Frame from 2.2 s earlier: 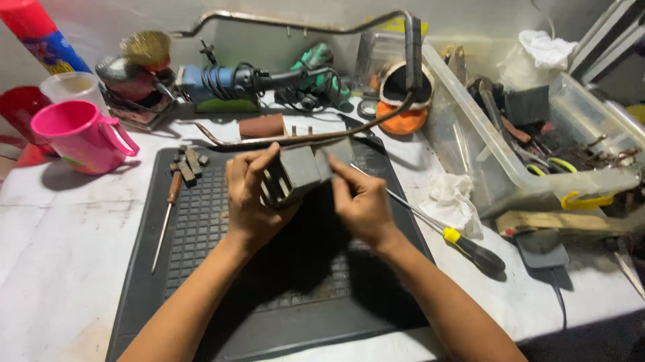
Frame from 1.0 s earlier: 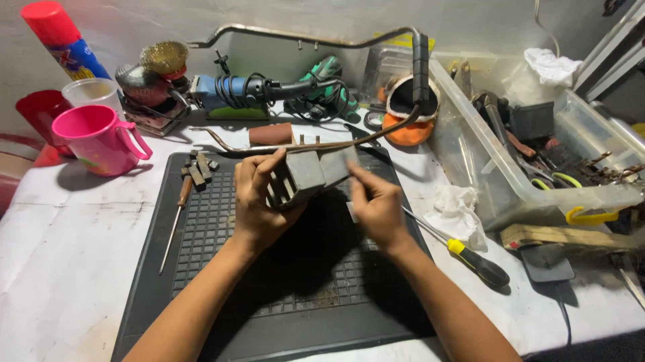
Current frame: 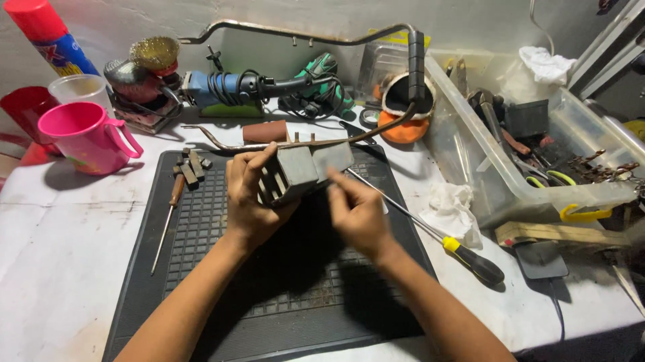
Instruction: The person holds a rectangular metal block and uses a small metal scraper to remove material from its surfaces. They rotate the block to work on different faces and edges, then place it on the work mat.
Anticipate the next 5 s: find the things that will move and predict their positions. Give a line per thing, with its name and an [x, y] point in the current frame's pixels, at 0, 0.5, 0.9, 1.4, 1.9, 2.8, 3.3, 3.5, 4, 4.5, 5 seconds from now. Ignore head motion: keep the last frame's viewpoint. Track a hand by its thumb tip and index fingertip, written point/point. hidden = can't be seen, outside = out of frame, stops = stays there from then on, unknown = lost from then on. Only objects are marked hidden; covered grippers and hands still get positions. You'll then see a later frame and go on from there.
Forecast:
small metal scraper blade: [328, 168] [347, 155] [318, 174] [331, 165] [329, 169] [333, 167] [338, 166] [316, 182] [336, 177] [377, 153] [370, 179]
left hand: [301, 194]/[273, 147] [303, 195]/[274, 147] [301, 193]/[273, 146] [302, 194]/[273, 146] [302, 195]/[272, 145] [303, 194]/[272, 145] [301, 192]/[273, 145] [302, 192]/[271, 144] [302, 194]/[271, 143] [296, 194]/[269, 143] [257, 185]/[270, 124]
right hand: [330, 189]/[320, 171] [353, 177]/[345, 159] [321, 193]/[313, 175] [338, 184]/[331, 171] [333, 183]/[328, 174] [337, 181]/[329, 171] [344, 180]/[335, 172] [319, 195]/[311, 185] [339, 184]/[329, 180] [384, 159]/[377, 155] [376, 171]/[367, 160]

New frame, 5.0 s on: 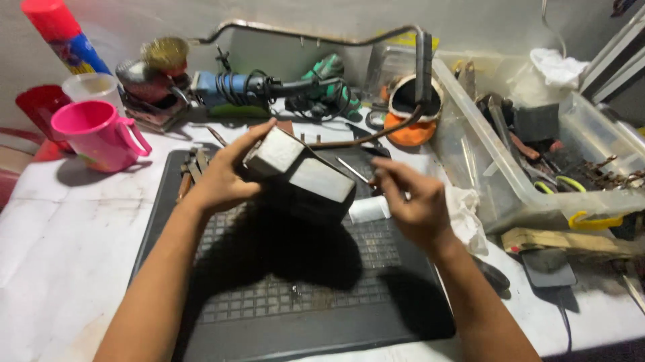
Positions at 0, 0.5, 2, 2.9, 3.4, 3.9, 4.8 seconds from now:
small metal scraper blade: [375, 181] [341, 187] [348, 182] [342, 186] [354, 184] [340, 183] [333, 187]
right hand: [381, 174]/[372, 162] [356, 208]/[348, 199] [364, 191]/[354, 191] [352, 196]/[347, 199] [361, 186]/[355, 191] [365, 191]/[351, 189] [352, 188]/[344, 193]

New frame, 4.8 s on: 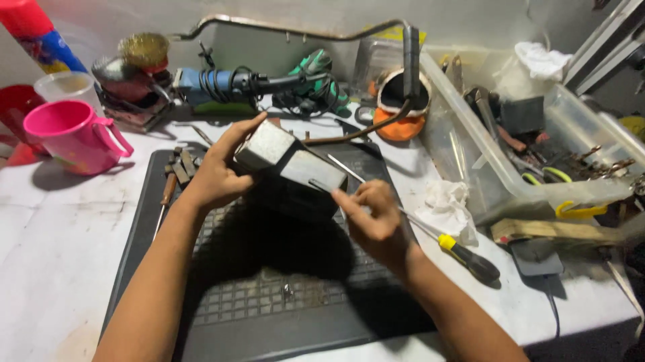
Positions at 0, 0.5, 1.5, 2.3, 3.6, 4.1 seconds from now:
small metal scraper blade: [322, 187] [322, 189] [321, 186] [326, 181] [335, 171] [379, 181]
left hand: [251, 178]/[265, 116] [254, 177]/[264, 116] [249, 178]/[263, 115] [254, 178]/[266, 114] [254, 176]/[268, 114] [272, 193]/[259, 129]
right hand: [342, 188]/[333, 193] [348, 197]/[331, 194] [345, 189]/[332, 189] [356, 180]/[339, 179] [366, 178]/[348, 175] [376, 181]/[372, 175]

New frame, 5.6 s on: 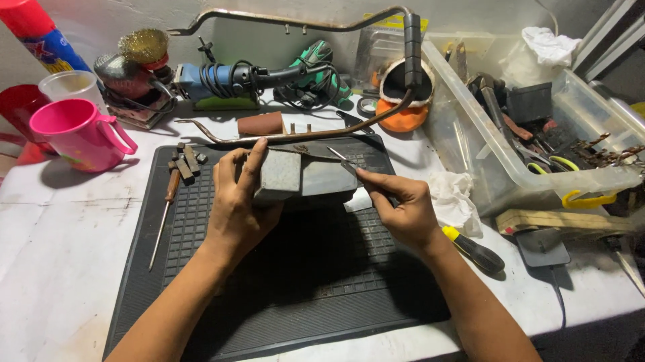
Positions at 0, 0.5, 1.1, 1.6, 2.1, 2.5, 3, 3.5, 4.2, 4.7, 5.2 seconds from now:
small metal scraper blade: [351, 167] [341, 179] [349, 170] [351, 168] [338, 172] [341, 161] [337, 165] [325, 172] [341, 168] [347, 163] [319, 175]
right hand: [372, 189]/[357, 173] [363, 200]/[348, 185] [370, 187]/[355, 173] [374, 190]/[358, 171] [358, 194]/[344, 176] [357, 177]/[345, 165] [354, 184]/[341, 170] [342, 193]/[329, 178] [354, 184]/[343, 173] [359, 179]/[348, 168] [336, 196]/[323, 182]

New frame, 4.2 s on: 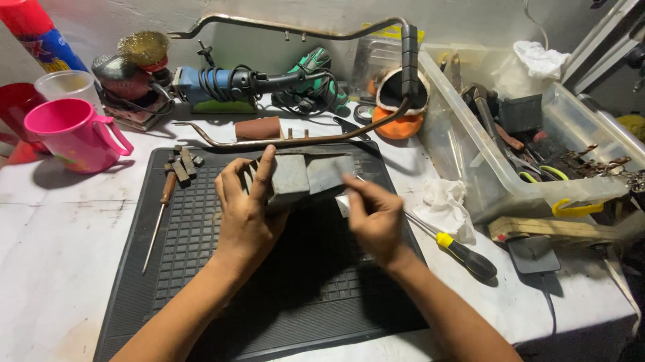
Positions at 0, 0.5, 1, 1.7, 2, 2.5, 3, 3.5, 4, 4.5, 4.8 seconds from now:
gray finned metal block: [301, 182] [301, 182] [302, 181] [306, 181] [300, 171] [301, 168] stops
small metal scraper blade: [340, 173] [346, 169] [318, 180] [329, 171] [335, 158] [330, 142] [310, 148] [310, 150] [316, 151] [327, 144] [317, 147]
left hand: [288, 205]/[270, 151] [290, 205]/[272, 152] [289, 204]/[271, 151] [310, 203]/[286, 143] [301, 176]/[275, 139] [317, 174]/[278, 147] [313, 174]/[277, 148] stops
right hand: [352, 190]/[342, 178] [358, 184]/[347, 173] [335, 201]/[322, 187] [338, 189]/[326, 168] [343, 169]/[336, 153] [333, 153]/[328, 138] [320, 162]/[309, 147] [319, 164]/[308, 148] [326, 165]/[312, 149] [337, 157]/[323, 142] [327, 162]/[315, 146]

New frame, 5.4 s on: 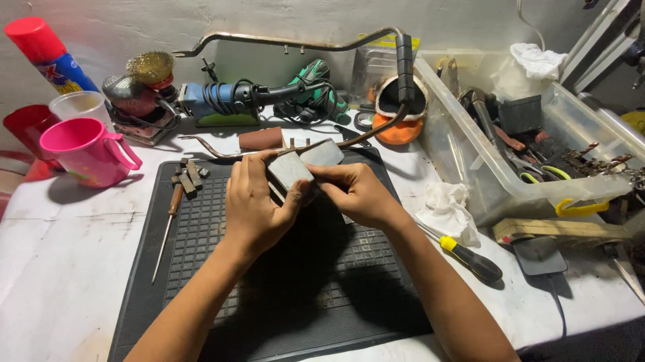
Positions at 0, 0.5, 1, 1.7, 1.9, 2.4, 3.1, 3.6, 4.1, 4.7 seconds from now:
gray finned metal block: [302, 175] [285, 181] [288, 181] [284, 183] stops
small metal scraper blade: [309, 170] [337, 166] [329, 172] [316, 183] [309, 185] [301, 183] [303, 185] [292, 179] [295, 179] [298, 181]
left hand: [306, 182]/[275, 157] [250, 161]/[255, 136] [267, 164]/[267, 138] [269, 163]/[265, 131] [270, 164]/[266, 133] [270, 163]/[266, 134] [270, 164]/[268, 135] [267, 160]/[266, 133] stops
right hand: [322, 185]/[304, 169] [355, 174]/[336, 158] [350, 176]/[340, 174] [330, 182]/[320, 188] [332, 183]/[321, 189] [321, 182]/[316, 185] [330, 183]/[317, 193] [309, 178]/[300, 180] [312, 176]/[303, 176] [321, 180]/[312, 181]

